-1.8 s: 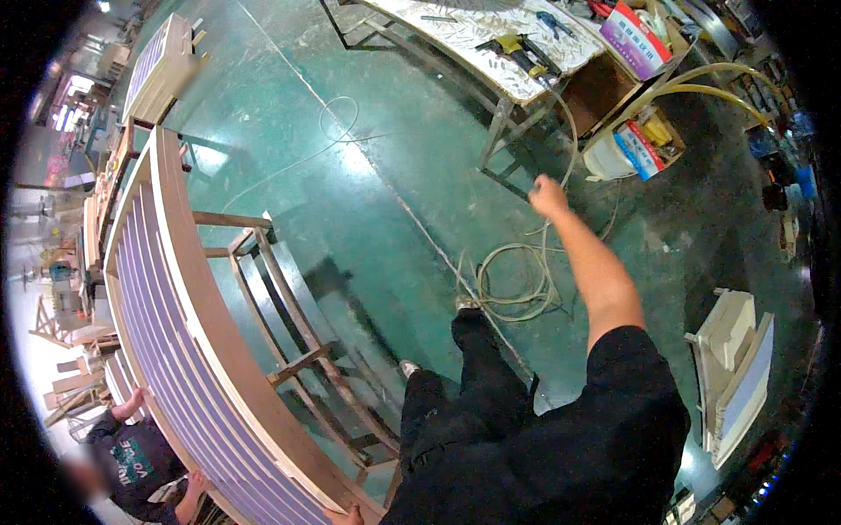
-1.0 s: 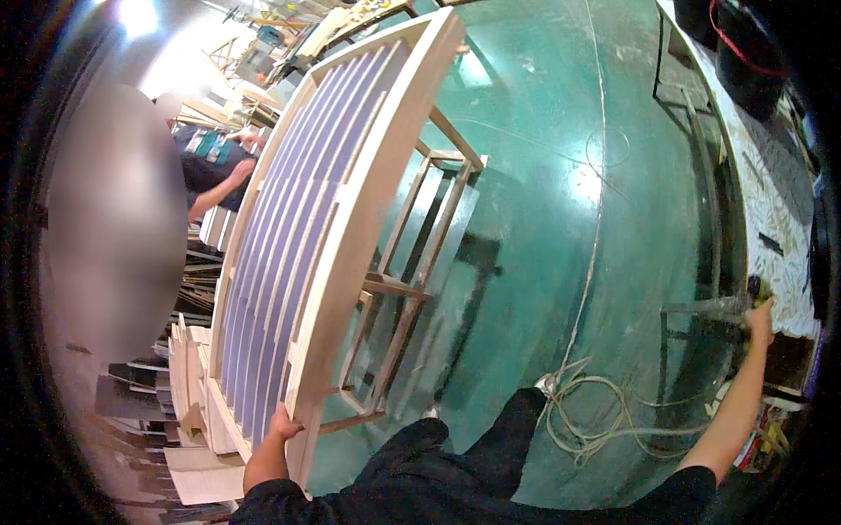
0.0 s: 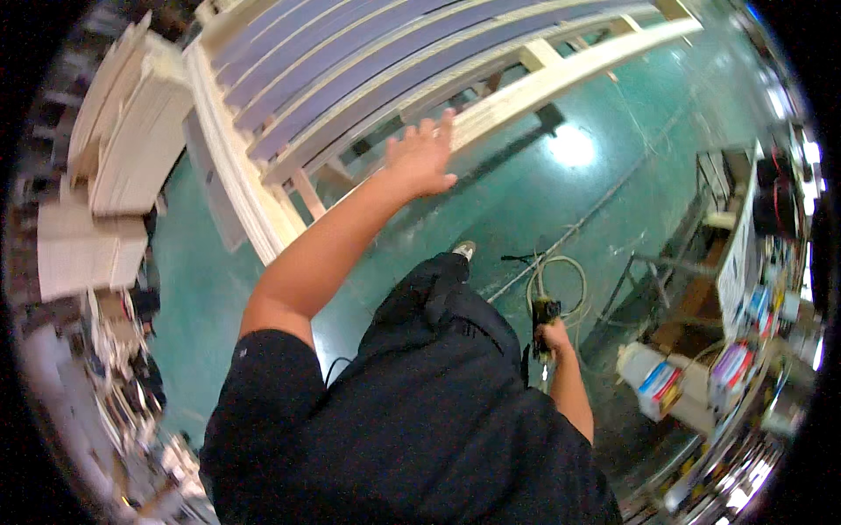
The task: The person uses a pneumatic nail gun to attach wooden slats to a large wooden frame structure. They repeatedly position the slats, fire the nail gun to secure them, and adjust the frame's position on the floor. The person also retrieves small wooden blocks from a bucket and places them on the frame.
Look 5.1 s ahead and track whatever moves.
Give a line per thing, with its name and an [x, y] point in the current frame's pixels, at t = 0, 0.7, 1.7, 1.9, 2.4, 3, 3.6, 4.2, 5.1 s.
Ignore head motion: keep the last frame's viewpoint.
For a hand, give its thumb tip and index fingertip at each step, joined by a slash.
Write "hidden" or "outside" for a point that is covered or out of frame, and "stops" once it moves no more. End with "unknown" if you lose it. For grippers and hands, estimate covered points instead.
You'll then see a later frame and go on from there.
yellow and black pneumatic nail gun: [545, 316] [392, 434] [424, 406] [416, 410] [398, 401] [337, 373] [324, 380] stops
left hand: [453, 180]/[447, 113] [410, 151]/[396, 118] [409, 147]/[396, 114] [412, 149]/[401, 113] [307, 236]/[340, 204] [303, 255]/[320, 261] [304, 264]/[324, 250] [307, 257]/[327, 246] [307, 250]/[337, 248]
right hand: [538, 327]/[540, 323] [379, 433]/[383, 431] [411, 412]/[417, 410] [405, 418]/[411, 415] [385, 411]/[397, 406] [328, 383]/[343, 378] [314, 387]/[328, 383] [314, 383]/[327, 381] [309, 385]/[321, 382]

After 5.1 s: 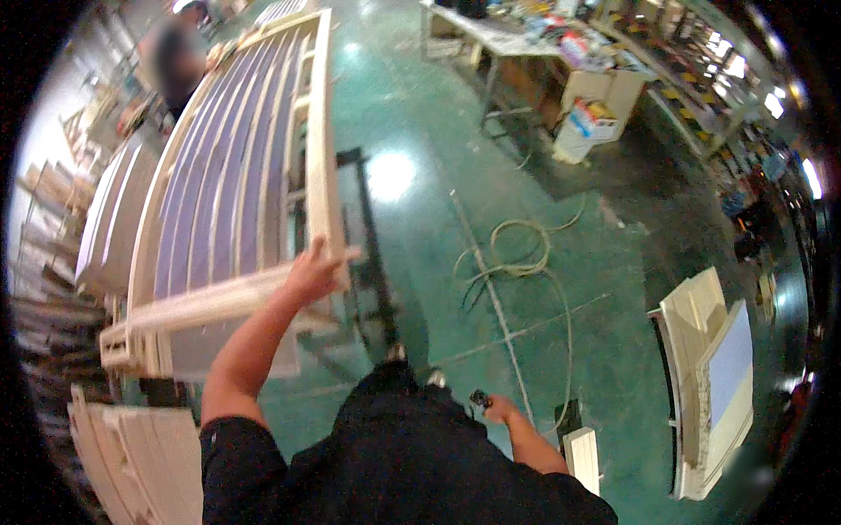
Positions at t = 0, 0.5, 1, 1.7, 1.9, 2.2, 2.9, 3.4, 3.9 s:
yellow and black pneumatic nail gun: [480, 400] [483, 399] [465, 375] [465, 382] [466, 380] [468, 384] [465, 312] [374, 332] [342, 289]
left hand: [332, 284]/[341, 255] [322, 295]/[315, 261] [320, 289]/[316, 261] [326, 289]/[316, 262] [325, 289]/[316, 261] [326, 290]/[317, 262] [309, 270]/[316, 243] [297, 272]/[342, 236] [295, 276]/[343, 238]
right hand: [484, 415]/[486, 405] [486, 415]/[491, 402] [467, 393]/[470, 378] [468, 400]/[472, 385] [470, 396]/[474, 383] [470, 401]/[474, 386] [443, 336]/[448, 319] [351, 349]/[377, 326] [324, 308]/[338, 292]

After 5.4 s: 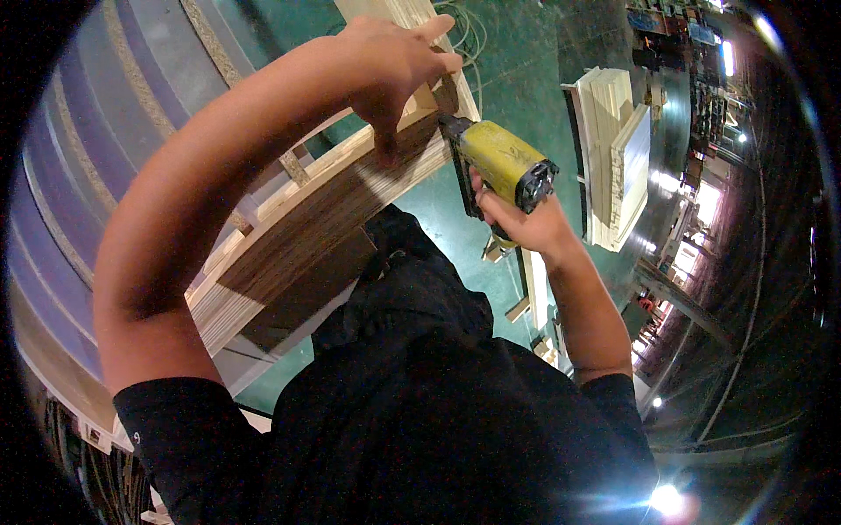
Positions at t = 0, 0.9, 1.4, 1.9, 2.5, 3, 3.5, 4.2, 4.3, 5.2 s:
yellow and black pneumatic nail gun: [499, 163] [407, 277] [405, 290] [351, 333] [331, 337] [329, 342] [333, 343] [326, 344] [322, 344] [255, 399]
left hand: [375, 148]/[446, 64] [340, 261]/[346, 232] [152, 427]/[125, 432] [137, 415]/[106, 405] [126, 405]/[98, 397] [119, 406]/[90, 390] [122, 407]/[96, 395] [127, 412]/[98, 400] [131, 417]/[100, 401] [121, 424]/[122, 422]
right hand: [477, 201]/[476, 177] [411, 288]/[409, 272] [394, 295]/[397, 293] [344, 339]/[349, 337] [323, 346]/[327, 344] [321, 353]/[328, 347] [325, 354]/[332, 346] [318, 354]/[326, 348] [315, 355]/[323, 349] [250, 409]/[259, 395]

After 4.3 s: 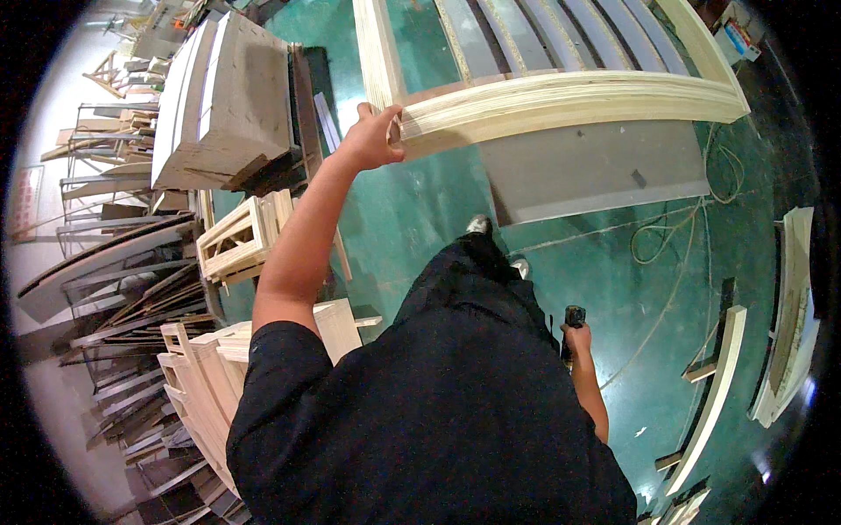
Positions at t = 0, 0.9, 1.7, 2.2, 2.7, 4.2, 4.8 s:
yellow and black pneumatic nail gun: [574, 319] [508, 293] [411, 233] [395, 220] [400, 232] [373, 208] [377, 179]
left hand: [398, 154]/[398, 106] [383, 143]/[412, 124] [381, 138]/[408, 123] [387, 135]/[430, 129] [397, 149]/[434, 154] [384, 127]/[434, 130] [388, 128]/[433, 137]
right hand: [561, 327]/[569, 328] [491, 300]/[515, 293] [404, 245]/[423, 226] [386, 236]/[406, 214] [385, 232]/[409, 225] [366, 225]/[382, 200] [356, 187]/[377, 174]

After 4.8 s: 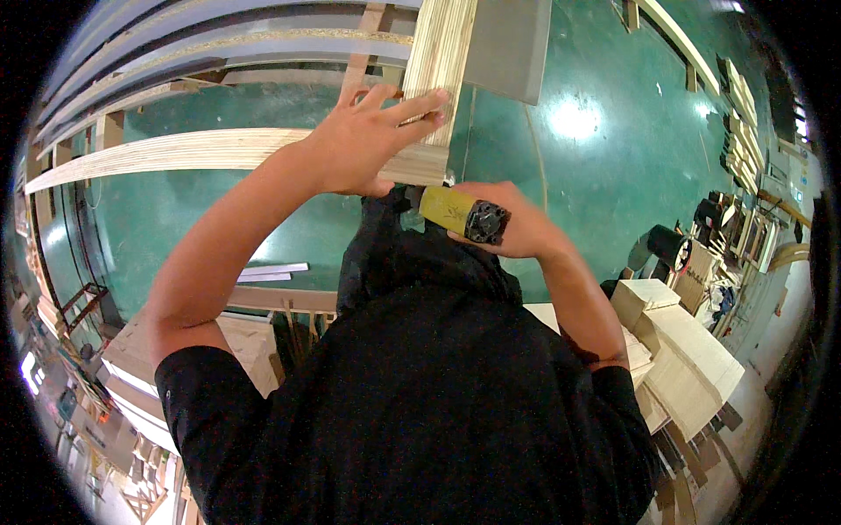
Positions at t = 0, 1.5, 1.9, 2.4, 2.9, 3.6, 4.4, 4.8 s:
yellow and black pneumatic nail gun: [457, 211] [516, 229] [495, 178] [495, 165] [501, 166] [549, 189] [613, 107] [646, 117]
left hand: [377, 175]/[435, 119] [385, 164]/[443, 117] [398, 122]/[440, 98] [395, 148]/[440, 106] [396, 164]/[443, 100] [386, 148]/[433, 94] [338, 138]/[311, 99] outside
right hand: [457, 241]/[449, 208] [505, 246]/[493, 201] [475, 198]/[465, 159] [471, 185]/[466, 156] [475, 186]/[476, 159] [551, 200]/[546, 175] [626, 118]/[622, 106] [650, 108]/[654, 113]

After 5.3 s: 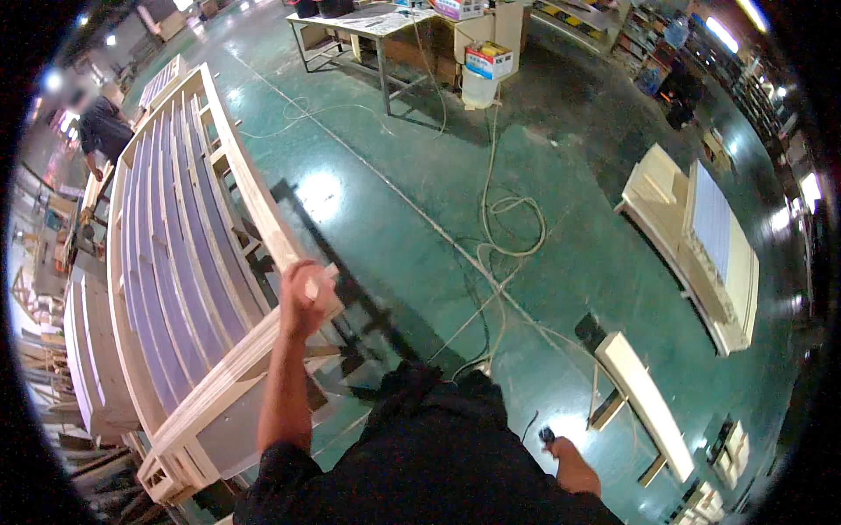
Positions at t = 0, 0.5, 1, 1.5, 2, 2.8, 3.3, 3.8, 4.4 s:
yellow and black pneumatic nail gun: [547, 437] [520, 180] [497, 148] [410, 22] [424, 14] outside outside outside hidden
small wooden block: hidden hidden hidden hidden hidden hidden outside [301, 25] [274, 59]
small wooden block: hidden hidden hidden hidden hidden outside outside outside [276, 36]
left hand: [332, 283]/[324, 268] [463, 194]/[460, 193] [322, 218]/[322, 225] [338, 127]/[337, 133] [310, 82]/[309, 90] outside outside [302, 23]/[299, 27] [273, 57]/[265, 65]
right hand: [534, 447]/[542, 445] [519, 189]/[526, 190] [493, 156]/[501, 158] [413, 32]/[422, 34] [429, 18]/[434, 23] outside outside outside/[322, 2] [275, 34]/[271, 39]

